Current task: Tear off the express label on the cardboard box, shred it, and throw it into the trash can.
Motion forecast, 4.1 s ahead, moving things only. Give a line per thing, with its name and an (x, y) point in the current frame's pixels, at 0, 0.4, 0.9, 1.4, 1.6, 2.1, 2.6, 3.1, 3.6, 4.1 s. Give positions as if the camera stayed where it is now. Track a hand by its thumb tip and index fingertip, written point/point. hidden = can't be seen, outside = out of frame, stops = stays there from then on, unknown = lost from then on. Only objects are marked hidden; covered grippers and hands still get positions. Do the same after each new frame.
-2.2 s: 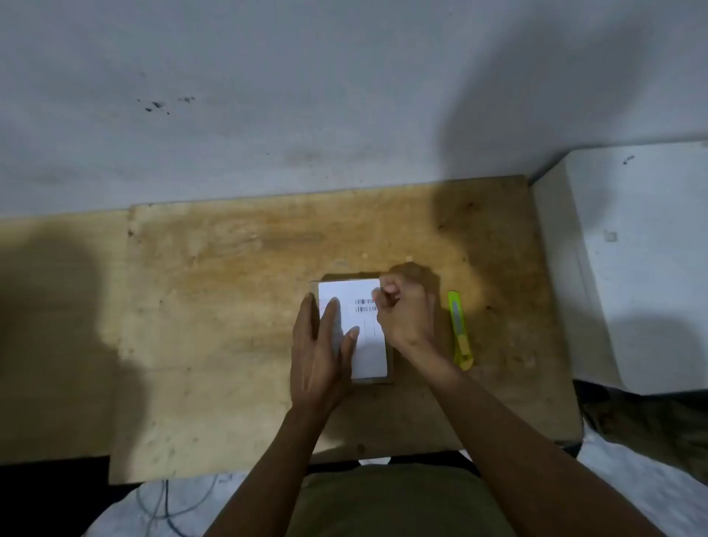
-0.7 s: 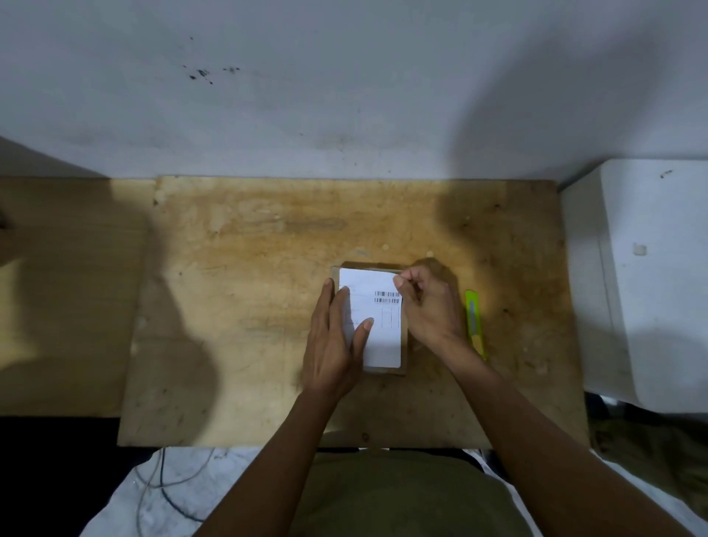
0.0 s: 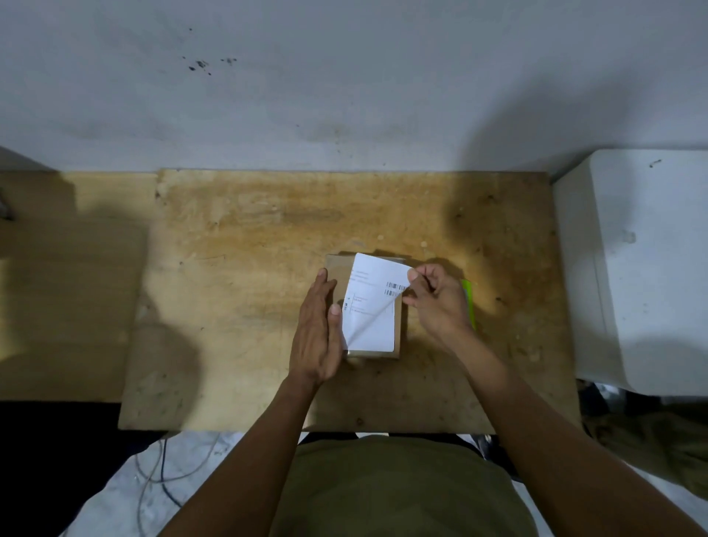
white shipping label: (373, 301) (377, 303) (389, 307) (457, 280) (463, 260) (432, 260) (420, 275) (464, 304) (540, 396) outside
left hand: (336, 305)/(332, 280) (336, 311)/(331, 282) (335, 309)/(330, 281) (338, 309)/(331, 285) (340, 309)/(332, 284) (380, 291)/(363, 252) (416, 309)/(402, 233) (448, 320)/(452, 284) (557, 404)/(556, 381) outside
right hand: (412, 271)/(411, 277) (419, 276)/(419, 284) (439, 296)/(435, 306) (514, 261)/(505, 273) (490, 252)/(486, 268) (470, 242)/(465, 249) (464, 261)/(436, 254) (528, 295)/(527, 297) (583, 408)/(582, 399) outside

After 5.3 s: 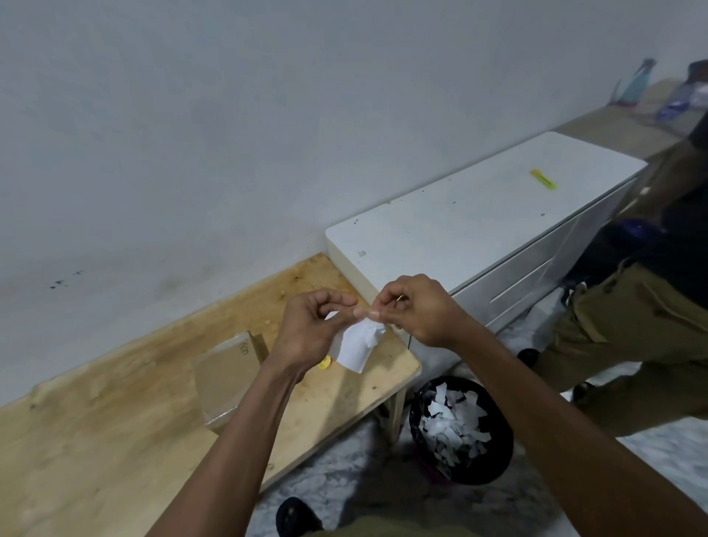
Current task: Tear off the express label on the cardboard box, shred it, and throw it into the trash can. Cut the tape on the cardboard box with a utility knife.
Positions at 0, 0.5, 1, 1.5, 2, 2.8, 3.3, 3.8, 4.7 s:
white shipping label: (357, 339) (381, 344) (477, 324) (528, 377) (499, 418) hidden hidden hidden hidden
torn white label piece: hidden hidden (351, 320) (444, 377) (461, 408) hidden hidden hidden hidden
yellow-green utility knife: (324, 361) (324, 361) (324, 361) (324, 361) (324, 361) (324, 361) (324, 361) (324, 361) (309, 340)
left hand: (362, 310)/(357, 306) (373, 314)/(370, 326) (342, 305)/(342, 305) (438, 364)/(434, 370) (461, 400)/(456, 404) (465, 380)/(460, 378) (466, 345)/(457, 339) (324, 375)/(321, 374) (212, 396)/(192, 393)
right hand: (368, 314)/(376, 313) (384, 317)/(391, 322) (496, 301)/(499, 302) (535, 369)/(536, 372) (507, 406)/(509, 411) (506, 383)/(507, 385) (518, 352)/(519, 358) (380, 362)/(383, 355) (294, 351)/(291, 345)

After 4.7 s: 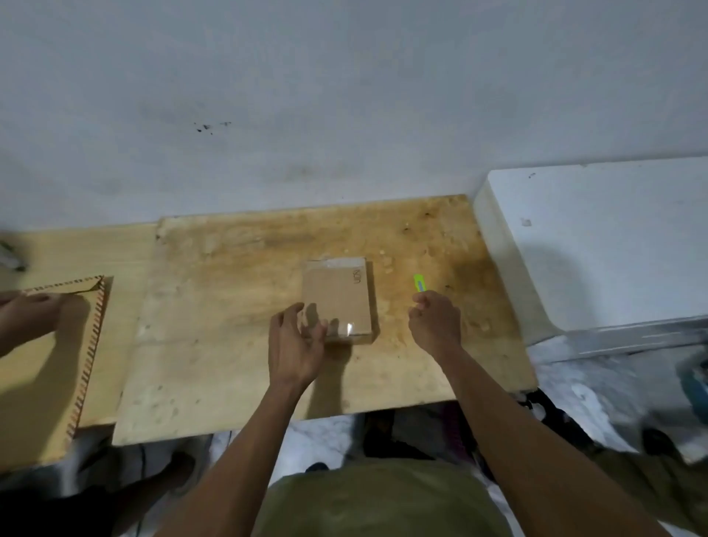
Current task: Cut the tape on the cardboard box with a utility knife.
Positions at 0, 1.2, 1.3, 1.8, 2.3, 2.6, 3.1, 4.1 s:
yellow-green utility knife: (421, 293) (413, 290) (403, 277) (377, 265) (369, 254) (357, 251) (343, 256) (344, 259)
left hand: (324, 321)/(302, 305) (351, 301)/(320, 288) (348, 298)/(317, 287) (345, 293)/(313, 286) (345, 287)/(316, 291) (343, 289)/(314, 287) (342, 290)/(311, 278) (341, 289)/(310, 278)
right hand: (417, 310)/(413, 301) (413, 285)/(416, 278) (401, 270)/(406, 262) (374, 252)/(369, 244) (368, 243)/(368, 250) (361, 242)/(355, 242) (348, 247)/(339, 236) (344, 249)/(333, 240)

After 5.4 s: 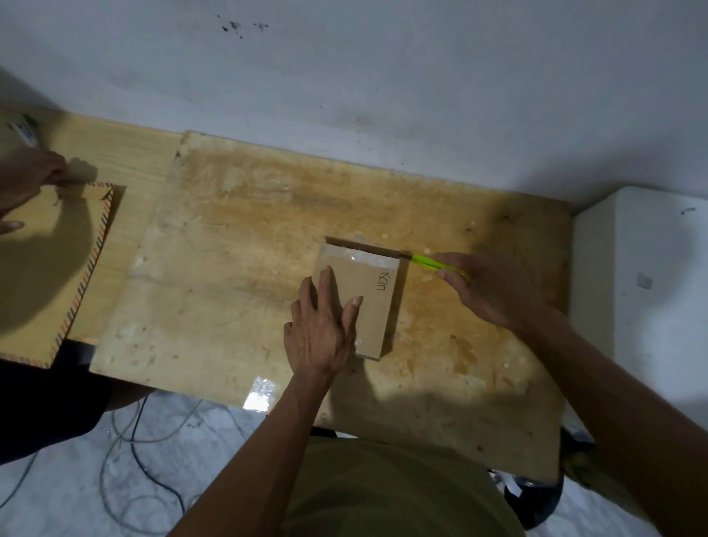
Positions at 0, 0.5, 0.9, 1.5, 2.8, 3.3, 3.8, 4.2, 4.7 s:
small brown cardboard box: (354, 299) (353, 297) (352, 298) (358, 314) (350, 304) stops
yellow-green utility knife: (437, 265) (413, 332) (403, 356) (421, 306) (417, 322) (411, 322) (410, 320) (410, 317) (405, 323)
left hand: (355, 297)/(324, 270) (349, 295)/(328, 272) (364, 278)/(367, 214) (341, 313)/(321, 274) (371, 316)/(362, 267) stops
right hand: (441, 267)/(432, 256) (406, 336)/(401, 337) (401, 346)/(397, 350) (420, 306)/(416, 310) (415, 328)/(417, 312) (410, 329)/(410, 313) (407, 325)/(411, 307) (408, 320)/(414, 300) (401, 332)/(407, 315)

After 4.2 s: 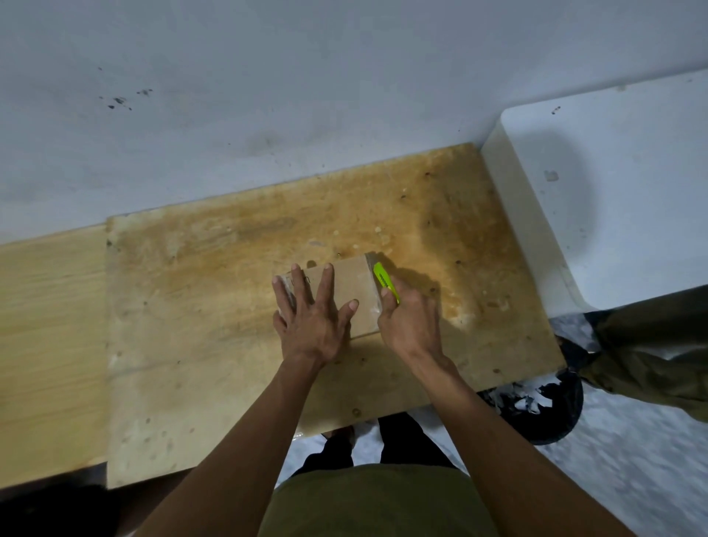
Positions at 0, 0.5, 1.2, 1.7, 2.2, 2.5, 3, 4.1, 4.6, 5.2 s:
yellow-green utility knife: (387, 285) (386, 291) (393, 322) (393, 327) (397, 344) (400, 354) (436, 311) (426, 262) (430, 264) (430, 267)
left hand: (356, 300)/(328, 265) (355, 300)/(327, 265) (353, 300)/(326, 266) (354, 300)/(327, 265) (355, 302)/(327, 267) (354, 303)/(327, 267) (347, 301)/(326, 267) (340, 295)/(320, 266) (340, 296)/(320, 265) (317, 300)/(300, 267)
right hand: (387, 287)/(384, 270) (385, 300)/(384, 284) (397, 332)/(396, 310) (397, 340)/(398, 315) (400, 357)/(401, 332) (403, 367)/(403, 339) (433, 314)/(432, 318) (423, 269)/(420, 262) (430, 281)/(429, 260) (376, 310)/(372, 285)

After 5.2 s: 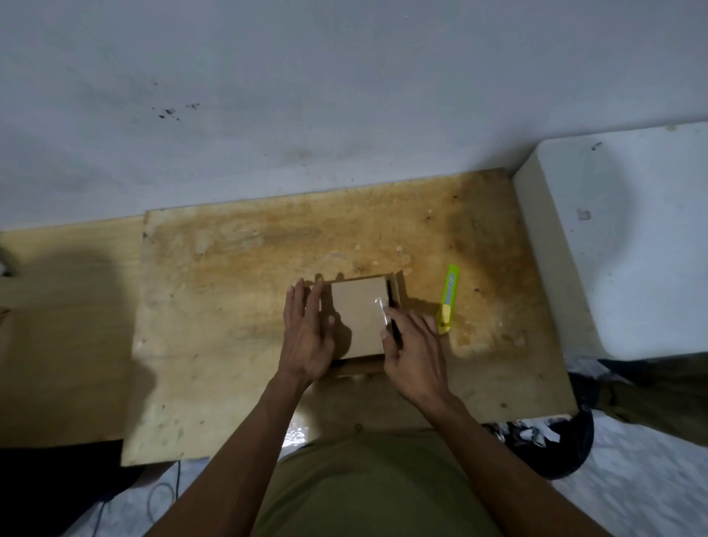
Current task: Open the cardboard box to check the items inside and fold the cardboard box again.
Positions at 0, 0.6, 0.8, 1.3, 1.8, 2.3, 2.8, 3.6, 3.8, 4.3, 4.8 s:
small brown cardboard box: (348, 320) (345, 322) (345, 317) (339, 297) (331, 290) (336, 295) (337, 286) (341, 293) (342, 295) (341, 309) (341, 312)
left hand: (332, 316)/(318, 281) (313, 310)/(293, 289) (298, 287)/(294, 278) (282, 250)/(305, 255) (290, 253)/(294, 241) (281, 252)/(292, 247) (280, 254)/(266, 259) (311, 296)/(298, 296) (313, 307)/(305, 294) (335, 369)/(299, 317) (336, 362)/(299, 319)
right hand: (389, 333)/(387, 308) (393, 315)/(396, 295) (405, 286)/(396, 276) (385, 239)/(381, 236) (357, 263)/(373, 230) (371, 286)/(379, 239) (406, 288)/(385, 236) (397, 291)/(399, 270) (396, 300)/(403, 275) (366, 355)/(389, 317) (374, 338)/(389, 314)

